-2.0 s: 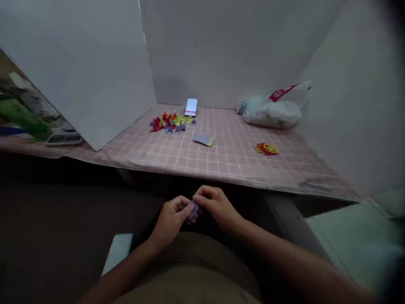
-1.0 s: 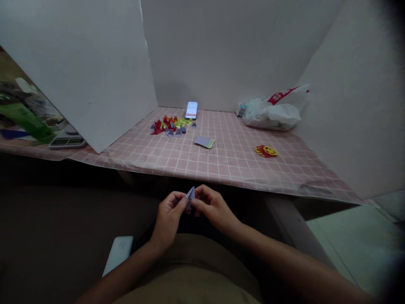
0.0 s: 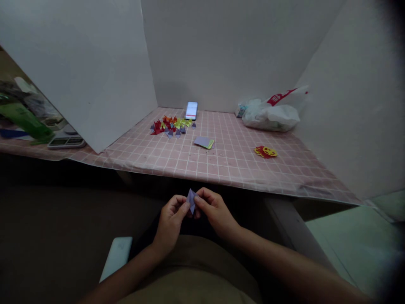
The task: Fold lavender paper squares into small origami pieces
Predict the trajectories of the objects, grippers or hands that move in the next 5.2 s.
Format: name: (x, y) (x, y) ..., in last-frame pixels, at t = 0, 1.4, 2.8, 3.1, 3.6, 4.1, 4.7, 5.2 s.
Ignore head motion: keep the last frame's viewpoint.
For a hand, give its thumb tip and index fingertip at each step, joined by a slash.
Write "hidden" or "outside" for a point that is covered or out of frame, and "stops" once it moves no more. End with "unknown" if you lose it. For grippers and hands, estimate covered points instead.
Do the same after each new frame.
left hand: (192, 201)/(192, 206) (192, 204)/(192, 209) (193, 207)/(195, 204) (191, 203)/(192, 205) (188, 200)/(189, 203) (183, 197)/(184, 201) stops
right hand: (193, 197)/(195, 204) (197, 200)/(194, 201) (195, 198)/(196, 201) (193, 203)/(194, 207) (193, 205)/(191, 209) (192, 206)/(190, 199) (195, 204)/(189, 208) (192, 206)/(190, 213)

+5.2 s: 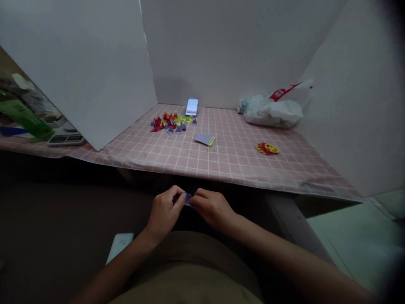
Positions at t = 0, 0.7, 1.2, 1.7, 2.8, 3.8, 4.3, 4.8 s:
folded lavender origami paper: (188, 199) (189, 197) (191, 192) (190, 194) (191, 208) (191, 209) (191, 211) (194, 208)
left hand: (184, 194)/(187, 199) (186, 192)/(191, 194) (189, 194)/(191, 193) (189, 194)/(189, 196) (191, 199)/(190, 202) (193, 200)/(191, 203) (190, 198)/(190, 203) (188, 198)/(189, 202)
right hand: (193, 203)/(191, 210) (191, 204)/(190, 209) (195, 198)/(193, 204) (195, 203)/(189, 207) (190, 201)/(193, 201) (192, 203)/(193, 205) (191, 204)/(194, 202) (193, 204)/(196, 202)

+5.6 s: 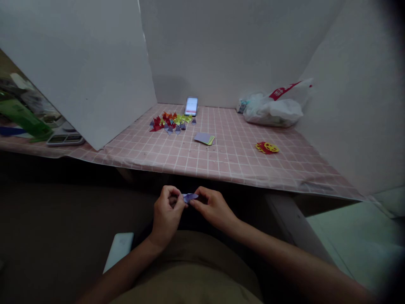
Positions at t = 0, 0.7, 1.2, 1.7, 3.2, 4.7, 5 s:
folded lavender origami paper: (190, 198) (189, 193) (192, 195) (191, 197) (192, 200) (190, 207) (190, 207)
left hand: (183, 195)/(179, 194) (189, 196)/(183, 193) (192, 201)/(187, 198) (187, 194)/(189, 195) (192, 199)/(190, 197) (192, 203)/(191, 203) (193, 203)/(192, 204)
right hand: (191, 201)/(194, 204) (192, 195)/(196, 194) (192, 196)/(194, 193) (191, 198)/(194, 195) (192, 198)/(195, 199) (194, 199)/(193, 202) (194, 200)/(193, 202)

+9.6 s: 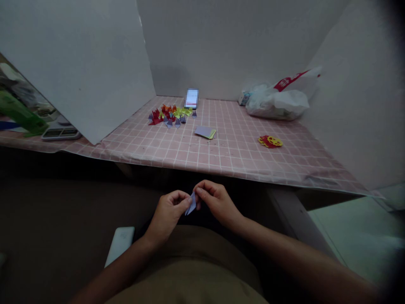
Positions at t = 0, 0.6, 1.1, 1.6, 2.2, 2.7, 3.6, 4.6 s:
folded lavender origami paper: (191, 203) (191, 203) (191, 204) (188, 197) (190, 197) stops
left hand: (194, 198)/(193, 205) (194, 198)/(193, 206) (193, 198)/(193, 205) (189, 192)/(189, 196) (191, 196)/(190, 193) (186, 197)/(187, 195) (191, 196)/(189, 199) (185, 191)/(185, 199)
right hand: (195, 189)/(195, 196) (193, 191)/(194, 196) (194, 188)/(195, 196) (194, 188)/(197, 194) (191, 194)/(194, 195) (193, 196)/(193, 197) (190, 198)/(196, 188) (193, 191)/(197, 197)

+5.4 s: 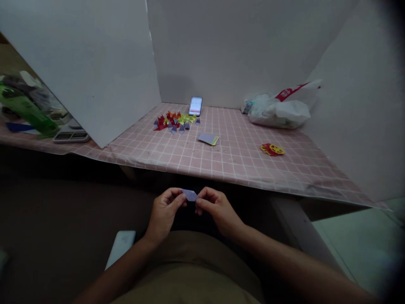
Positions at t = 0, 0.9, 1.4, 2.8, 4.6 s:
folded lavender origami paper: (190, 195) (192, 203) (193, 205) (187, 201) (187, 195)
left hand: (187, 194)/(187, 193) (190, 198)/(189, 196) (192, 200)/(191, 203) (190, 198)/(188, 205) (186, 194)/(183, 183)
right hand: (195, 201)/(200, 204) (195, 201)/(199, 208) (193, 202)/(197, 208) (192, 201)/(196, 210) (214, 234)/(216, 246)

